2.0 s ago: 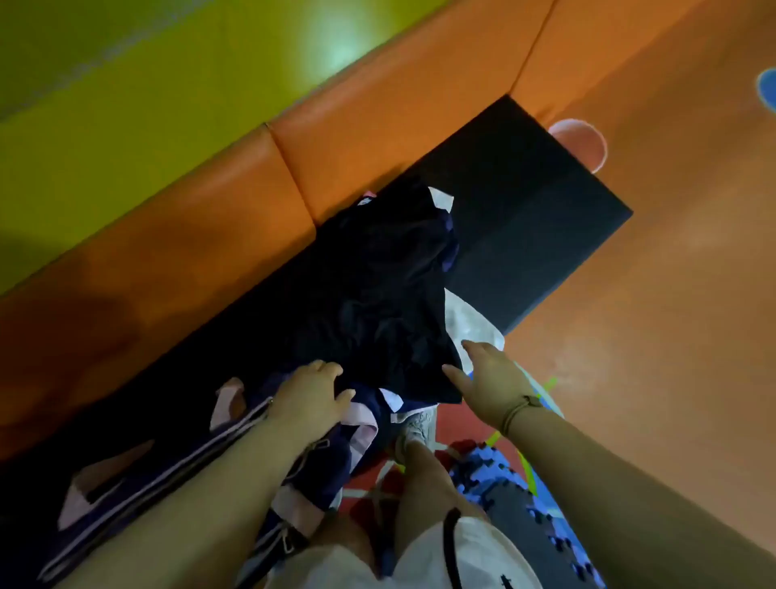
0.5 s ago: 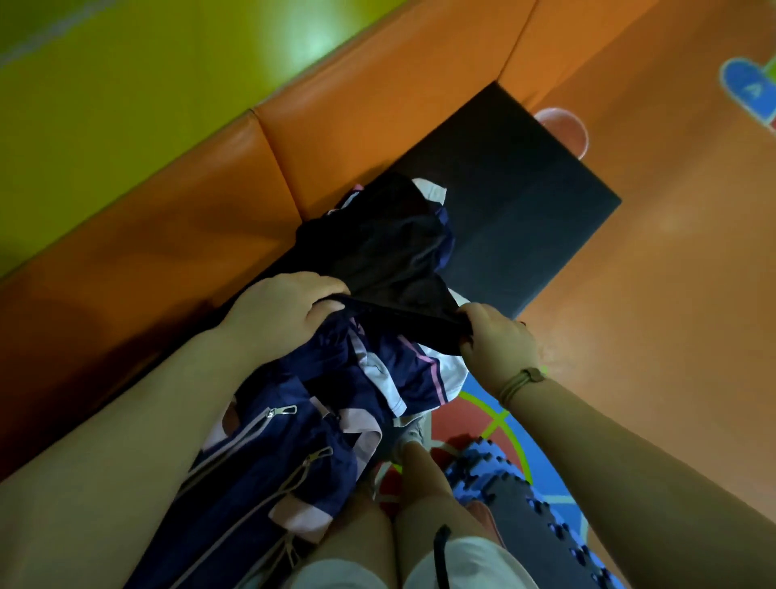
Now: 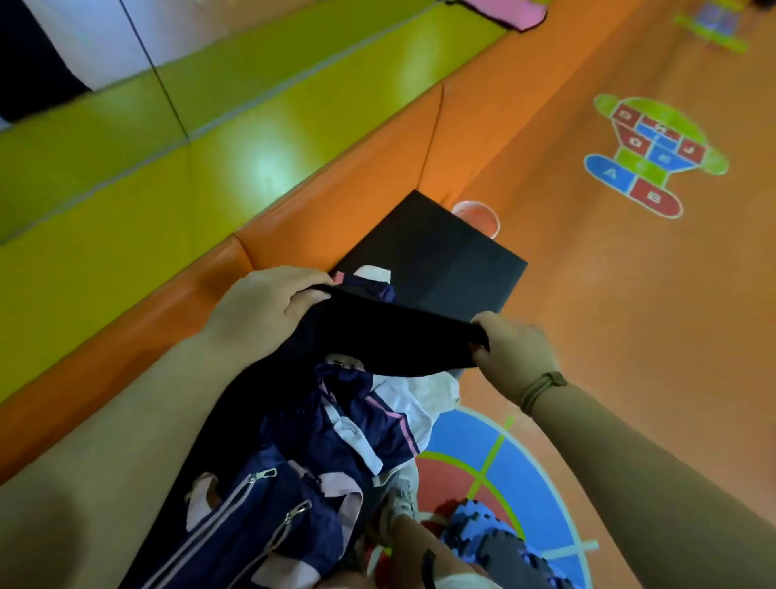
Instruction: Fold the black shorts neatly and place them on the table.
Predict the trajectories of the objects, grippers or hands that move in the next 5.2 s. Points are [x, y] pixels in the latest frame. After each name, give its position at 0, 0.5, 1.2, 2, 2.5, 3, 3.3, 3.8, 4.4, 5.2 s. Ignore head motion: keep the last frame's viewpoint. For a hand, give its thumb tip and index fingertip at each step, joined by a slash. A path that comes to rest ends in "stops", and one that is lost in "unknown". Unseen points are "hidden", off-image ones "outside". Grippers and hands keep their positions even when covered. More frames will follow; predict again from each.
black shorts: [388, 334] [451, 282] [544, 241] [569, 261] [546, 233] [544, 252] [536, 250] [528, 241] [525, 246] [484, 240]
right hand: [476, 338]/[476, 327] [591, 240]/[602, 234] [679, 191]/[685, 198] [626, 196]/[603, 173] [631, 183]/[597, 156] [635, 175]/[626, 143] [634, 180]/[629, 149] [625, 192]/[610, 164] [602, 189]/[588, 178] [524, 286]/[513, 276]

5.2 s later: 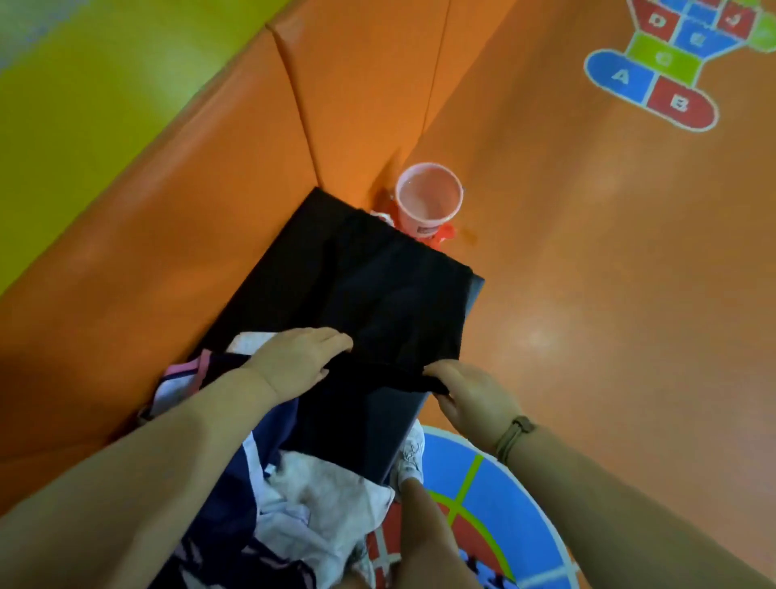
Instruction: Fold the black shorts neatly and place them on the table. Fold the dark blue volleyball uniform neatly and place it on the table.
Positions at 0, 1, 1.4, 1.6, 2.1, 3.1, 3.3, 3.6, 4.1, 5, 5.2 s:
black shorts: [386, 304] [380, 332] [381, 326] [381, 326] [382, 320] [399, 302] [409, 305] stops
dark blue volleyball jersey with pink collar: [236, 486] [236, 486] [236, 486] [236, 486] [236, 486] [236, 486] [236, 486] [236, 486] [236, 486] [249, 494] [254, 491]
left hand: [319, 380]/[349, 349] [354, 289]/[350, 250] [333, 402]/[351, 372] [306, 402]/[337, 373] [324, 336]/[333, 329] [364, 321]/[372, 295] [357, 339]/[356, 318] [326, 419]/[323, 417] [239, 472]/[219, 442] [199, 420]/[184, 385] [204, 423]/[203, 413]
right hand: [439, 398]/[424, 378] [438, 298]/[445, 271] [406, 425]/[401, 387] [412, 416]/[405, 390] [428, 382]/[413, 363] [432, 346]/[429, 311] [414, 355]/[416, 328] [365, 402]/[364, 383] [313, 436]/[316, 415] [288, 384]/[287, 390] [291, 379]/[289, 383]

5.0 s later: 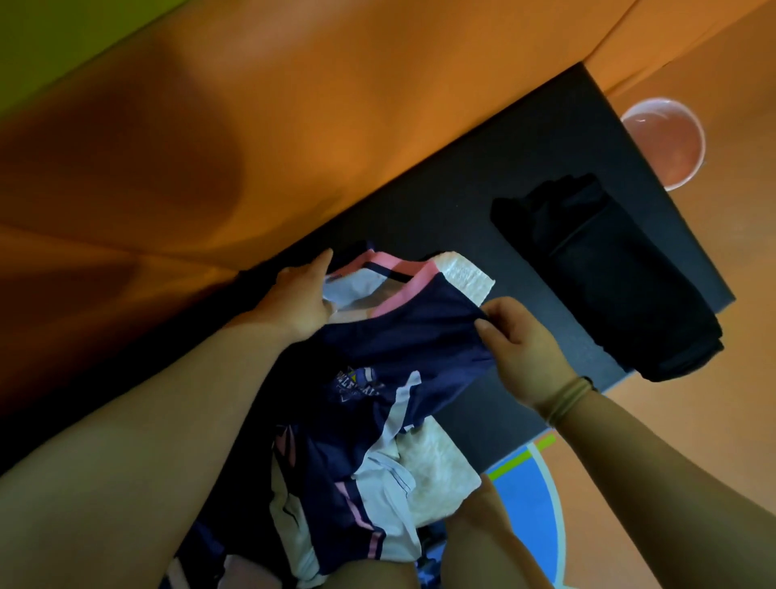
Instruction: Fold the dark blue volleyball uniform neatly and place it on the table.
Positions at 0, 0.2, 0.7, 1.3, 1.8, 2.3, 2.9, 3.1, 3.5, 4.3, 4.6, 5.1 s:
dark blue volleyball jersey with pink collar: [358, 407] [368, 408] [351, 439] hidden hidden hidden hidden hidden hidden hidden hidden hidden
left hand: [332, 299]/[327, 249] [339, 306]/[340, 294] [261, 301]/[256, 291] unknown
right hand: [477, 319]/[478, 327] [489, 316]/[486, 321] [501, 296]/[506, 301] unknown

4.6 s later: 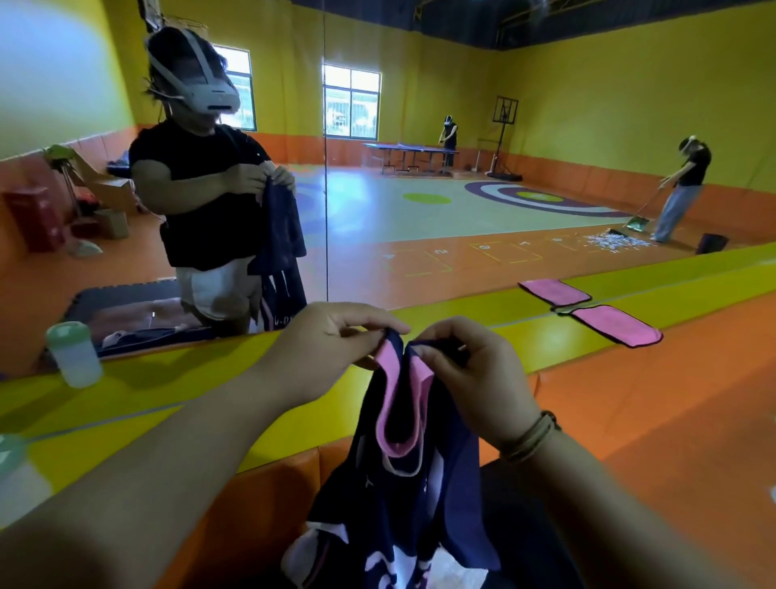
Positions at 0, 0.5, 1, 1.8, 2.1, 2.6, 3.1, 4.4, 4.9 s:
dark blue volleyball jersey with pink collar: [412, 504] [419, 502] [392, 482] [410, 442] [415, 464] [461, 485] [498, 486] [751, 338] [602, 491]
left hand: [378, 328]/[409, 329] [423, 373]/[413, 346] [389, 348]/[405, 340] [363, 291]/[378, 281] [366, 305]/[385, 292] [410, 356]/[413, 332] [441, 337]/[444, 334] [654, 267]/[672, 259] unknown
right hand: [412, 350]/[414, 346] [407, 347]/[423, 356] [404, 398]/[414, 399] [483, 381]/[497, 371] [484, 412]/[499, 413] [557, 427]/[573, 441] [612, 486]/[622, 490] outside unknown

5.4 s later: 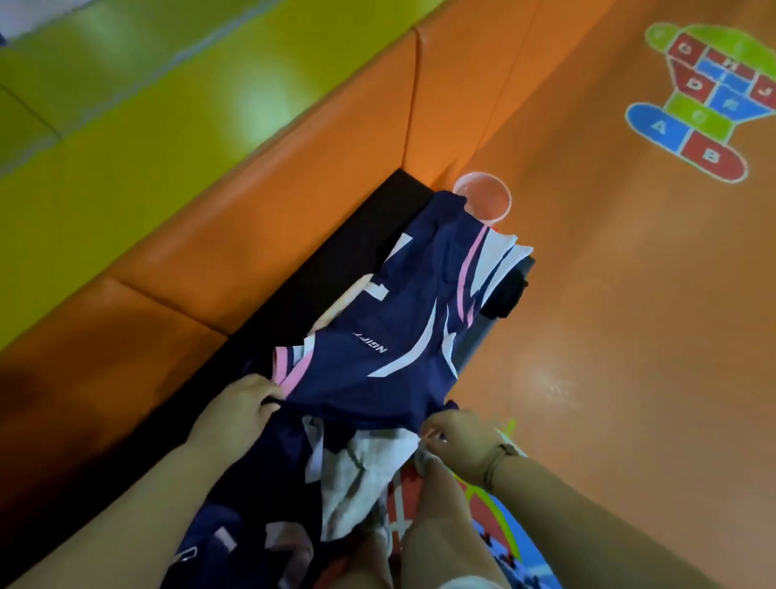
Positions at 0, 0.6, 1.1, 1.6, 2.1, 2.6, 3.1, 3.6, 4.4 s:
left hand: [270, 402]/[278, 394] [366, 435]/[365, 425] [385, 465]/[390, 431] [387, 458]/[393, 443] [356, 406]/[359, 415] [371, 411]/[355, 397] [370, 416]/[375, 413] [361, 383]/[349, 395] [353, 387]/[346, 381]
right hand: [424, 435]/[418, 431] [450, 388]/[455, 383] [433, 377]/[446, 377] [441, 378]/[452, 378] [425, 336]/[430, 334] [429, 413]/[427, 376] [435, 369]/[423, 370] [399, 351]/[408, 338] [410, 346]/[416, 336]

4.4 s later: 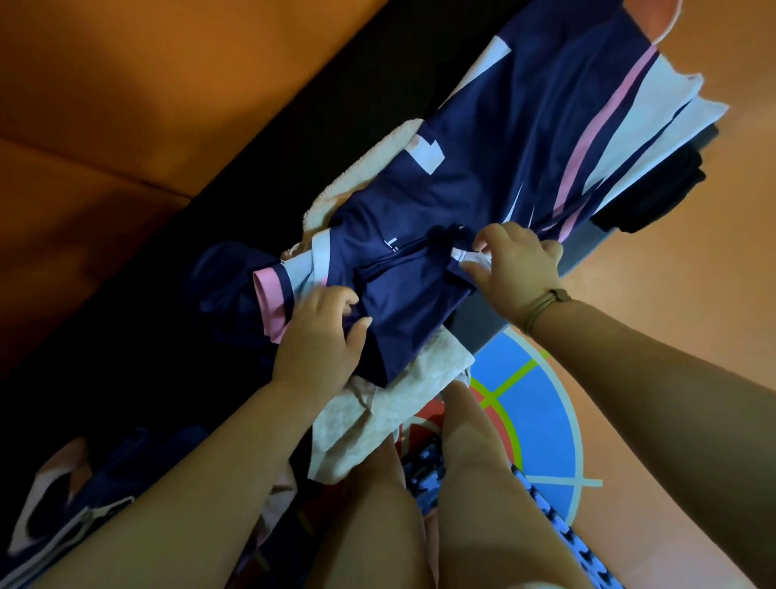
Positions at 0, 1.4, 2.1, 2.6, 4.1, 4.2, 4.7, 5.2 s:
dark blue volleyball jersey with pink collar: [467, 200] [466, 210] [442, 267] [515, 201] [531, 178] [531, 176] [535, 195] [503, 247]
left hand: [366, 315]/[355, 303] [287, 325]/[307, 329] [277, 393]/[278, 385] [492, 156]/[461, 148] [409, 214]/[396, 212] [409, 212]/[396, 214] [405, 239]/[420, 221] [381, 310]/[386, 302]
right hand: [466, 258]/[479, 242] [430, 370]/[401, 331] [415, 461]/[395, 450] [580, 274]/[549, 260] [494, 300]/[512, 316] [494, 294]/[505, 310] [536, 316]/[557, 295] [524, 379]/[523, 367]

